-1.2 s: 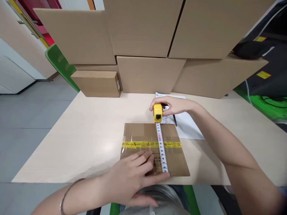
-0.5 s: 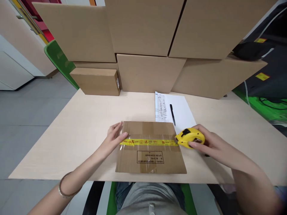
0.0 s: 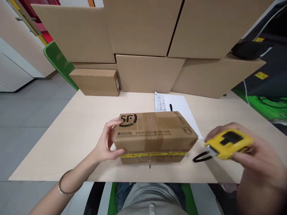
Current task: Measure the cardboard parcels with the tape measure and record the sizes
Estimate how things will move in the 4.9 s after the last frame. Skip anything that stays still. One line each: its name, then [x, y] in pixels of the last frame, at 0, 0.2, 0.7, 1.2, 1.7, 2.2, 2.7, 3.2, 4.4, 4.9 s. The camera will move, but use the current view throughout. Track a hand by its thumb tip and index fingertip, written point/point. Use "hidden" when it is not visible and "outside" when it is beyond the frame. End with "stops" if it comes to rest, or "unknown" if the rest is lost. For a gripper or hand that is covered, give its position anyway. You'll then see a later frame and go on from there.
cardboard parcel with yellow tape: [154, 137] [156, 139] [156, 144] [155, 139] [156, 143] [150, 154] stops
yellow tape measure: [229, 143] [209, 124] [136, 129] [211, 131] [141, 130] [159, 133] [154, 138] stops
black pen: [171, 108] [171, 108] [171, 108] [171, 108] [171, 108] [171, 108] [171, 108] [176, 105] [184, 113] [185, 113]
left hand: [125, 150]/[121, 122] [128, 160]/[122, 128] [126, 163]/[119, 132] [127, 162]/[125, 133] [126, 164]/[117, 130] [123, 132]/[127, 122] [125, 129]/[129, 126] stops
right hand: [224, 148]/[215, 135] [199, 131]/[200, 118] [134, 138]/[135, 129] [209, 141]/[207, 130] [143, 139]/[142, 130] [154, 131]/[147, 117] [164, 113]/[166, 116] [172, 110]/[173, 116] [166, 119]/[173, 120] [166, 119]/[174, 119]

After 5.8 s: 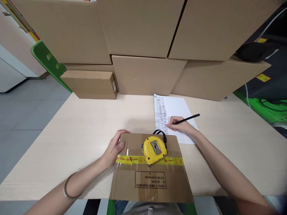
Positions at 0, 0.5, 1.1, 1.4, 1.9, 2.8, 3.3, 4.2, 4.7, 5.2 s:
yellow tape measure: [155, 149] [155, 149] [155, 154] [142, 155] [161, 154] [123, 153] [176, 191] [164, 125] [196, 150] [225, 156]
black pen: [185, 119] [169, 117] [168, 122] stops
left hand: [124, 140]/[128, 134] [123, 141]/[126, 129] [113, 142]/[131, 140] [111, 142]/[131, 138] [122, 154]/[131, 139] [109, 142]/[129, 136] outside/[151, 179] outside/[173, 199] [117, 148]/[116, 130] [115, 163]/[120, 127]
right hand: [166, 125]/[173, 126] [166, 123]/[176, 129] [154, 173]/[146, 142] [135, 170]/[127, 142] [160, 165]/[151, 144] [128, 164]/[112, 149] [181, 209]/[167, 206] [170, 132]/[156, 127] [192, 162]/[192, 151] [230, 163]/[219, 153]

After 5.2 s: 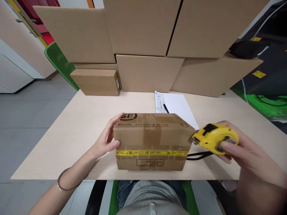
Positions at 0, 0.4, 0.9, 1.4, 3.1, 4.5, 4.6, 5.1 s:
cardboard parcel with yellow tape: [153, 141] [157, 142] [157, 138] [157, 138] [147, 141] stops
yellow tape measure: [217, 139] [139, 125] [194, 123] hidden [151, 138] stops
black pen: [166, 109] [166, 109] [166, 109] [166, 109] [180, 104] [186, 114] stops
left hand: [121, 141]/[124, 114] [126, 159]/[111, 121] [127, 159]/[127, 131] [126, 159]/[127, 131] [121, 123]/[128, 121] stops
right hand: [217, 139]/[211, 134] [136, 135]/[141, 123] [190, 133]/[187, 123] unknown

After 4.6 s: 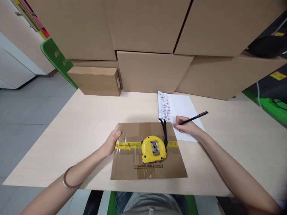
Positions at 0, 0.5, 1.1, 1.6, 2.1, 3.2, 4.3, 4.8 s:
black pen: [192, 119] [192, 120] [193, 119] [192, 119] [193, 119] [192, 118] [175, 116] [173, 122]
right hand: [172, 125]/[180, 126] [172, 125]/[178, 127] [171, 125]/[179, 126] [171, 125]/[179, 126] [172, 124]/[179, 126] [172, 126]/[180, 126] [173, 120]/[183, 128] [158, 142]/[153, 119]

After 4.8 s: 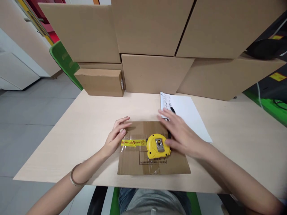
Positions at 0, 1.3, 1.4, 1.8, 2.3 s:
yellow tape measure: [158, 146] [196, 135] [197, 136] [132, 138] [176, 181]
left hand: [125, 131]/[130, 124] [126, 135]/[134, 128] [126, 135]/[134, 127] [115, 127]/[132, 124] [143, 186]/[155, 155]
right hand: [162, 139]/[157, 117] [193, 143]/[188, 131] [194, 143]/[188, 132] [132, 142]/[119, 134] [183, 181]/[167, 185]

